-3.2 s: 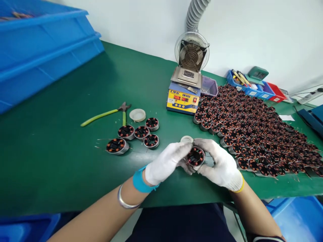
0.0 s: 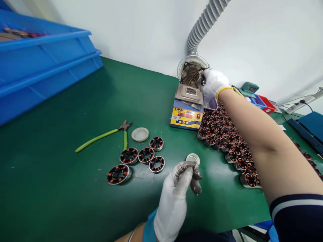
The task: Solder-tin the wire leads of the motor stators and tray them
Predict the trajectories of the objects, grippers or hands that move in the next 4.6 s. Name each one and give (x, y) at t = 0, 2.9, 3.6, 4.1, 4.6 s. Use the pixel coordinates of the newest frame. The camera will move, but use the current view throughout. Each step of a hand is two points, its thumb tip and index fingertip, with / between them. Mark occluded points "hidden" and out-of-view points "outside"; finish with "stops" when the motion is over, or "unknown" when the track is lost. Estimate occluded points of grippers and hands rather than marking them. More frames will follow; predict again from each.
copper-wound motor stator: hidden (200, 169) (202, 189) (205, 192) (208, 195)
left hand: (192, 166)/(197, 171) (197, 161)/(199, 160) (201, 179)/(202, 175) unknown

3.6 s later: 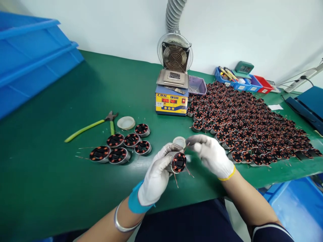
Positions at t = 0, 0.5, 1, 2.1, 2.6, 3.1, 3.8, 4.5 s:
copper-wound motor stator: (178, 162) (178, 163) (179, 165) (180, 160) (181, 169) (177, 175) (192, 161) (194, 147)
right hand: (193, 143)/(192, 141) (176, 163)/(179, 151) (181, 160)/(182, 160) (205, 165)/(209, 135) (204, 162)/(202, 142) (190, 185)/(173, 158) (191, 170)/(193, 152) (195, 156)/(193, 141)

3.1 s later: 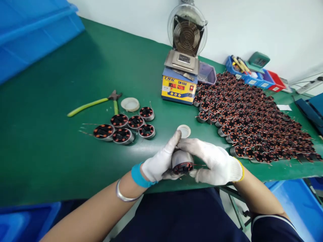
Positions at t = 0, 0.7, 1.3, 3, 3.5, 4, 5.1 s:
copper-wound motor stator: (182, 162) (197, 151) (199, 138) (186, 36) (193, 36) (195, 93) (106, 160)
left hand: (177, 130)/(178, 170) (197, 160)/(190, 161) (158, 119)/(155, 133) (199, 169)/(199, 161) (201, 174)/(201, 161) (197, 163)/(198, 150) (116, 159)/(98, 153)
right hand: (194, 173)/(180, 145) (195, 159)/(199, 142) (200, 146)/(199, 131) (178, 47)/(183, 52) (186, 46)/(195, 43) (189, 97)/(197, 88) (145, 177)/(128, 163)

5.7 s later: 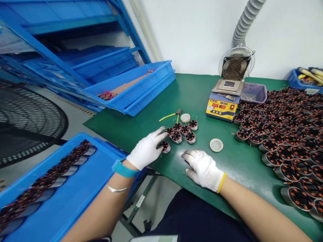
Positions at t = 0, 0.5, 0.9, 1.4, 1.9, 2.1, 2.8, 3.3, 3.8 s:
copper-wound motor stator: (170, 132) (170, 132) (169, 133) (158, 129) (164, 137) (170, 146) (180, 153) (180, 155) (179, 158)
left hand: (161, 145)/(167, 134) (169, 142)/(167, 131) (167, 136)/(171, 132) (158, 135)/(160, 132) (162, 141)/(164, 139) (170, 151)/(173, 151) (182, 154)/(176, 158) (179, 158)/(179, 157) (178, 161)/(179, 158)
right hand: (188, 171)/(182, 156) (189, 171)/(183, 157) (190, 167)/(183, 157) (191, 166)/(185, 156) (190, 168)/(185, 155) (185, 171)/(186, 150) (181, 172)/(181, 154) (182, 173)/(183, 152) (184, 174)/(183, 152)

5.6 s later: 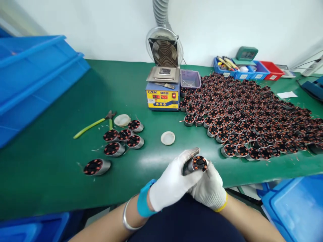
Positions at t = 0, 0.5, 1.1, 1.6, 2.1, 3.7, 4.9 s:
copper-wound motor stator: (197, 165) (197, 160) (195, 156) (184, 155) (185, 142) (169, 54) (190, 143)
left hand: (201, 173)/(198, 151) (203, 162)/(199, 149) (203, 157)/(199, 151) (183, 157)/(182, 145) (171, 143)/(164, 125) (174, 148)/(169, 129) (173, 147)/(166, 129)

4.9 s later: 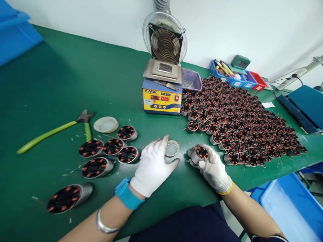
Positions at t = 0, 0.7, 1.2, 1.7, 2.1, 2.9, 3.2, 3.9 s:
copper-wound motor stator: (200, 155) (199, 154) (198, 154) (200, 164) (189, 190) (193, 183) stops
left hand: (174, 157)/(167, 137) (174, 157)/(168, 137) (174, 157)/(167, 137) (178, 171)/(170, 153) (190, 179)/(190, 172) (189, 176)/(190, 178) (187, 175)/(190, 176) (186, 175)/(189, 177)
right hand: (200, 165)/(199, 147) (203, 160)/(197, 148) (205, 158)/(193, 152) (193, 175)/(199, 153) (193, 191)/(183, 187) (193, 192)/(192, 173) (190, 194)/(192, 170) (189, 192)/(190, 172)

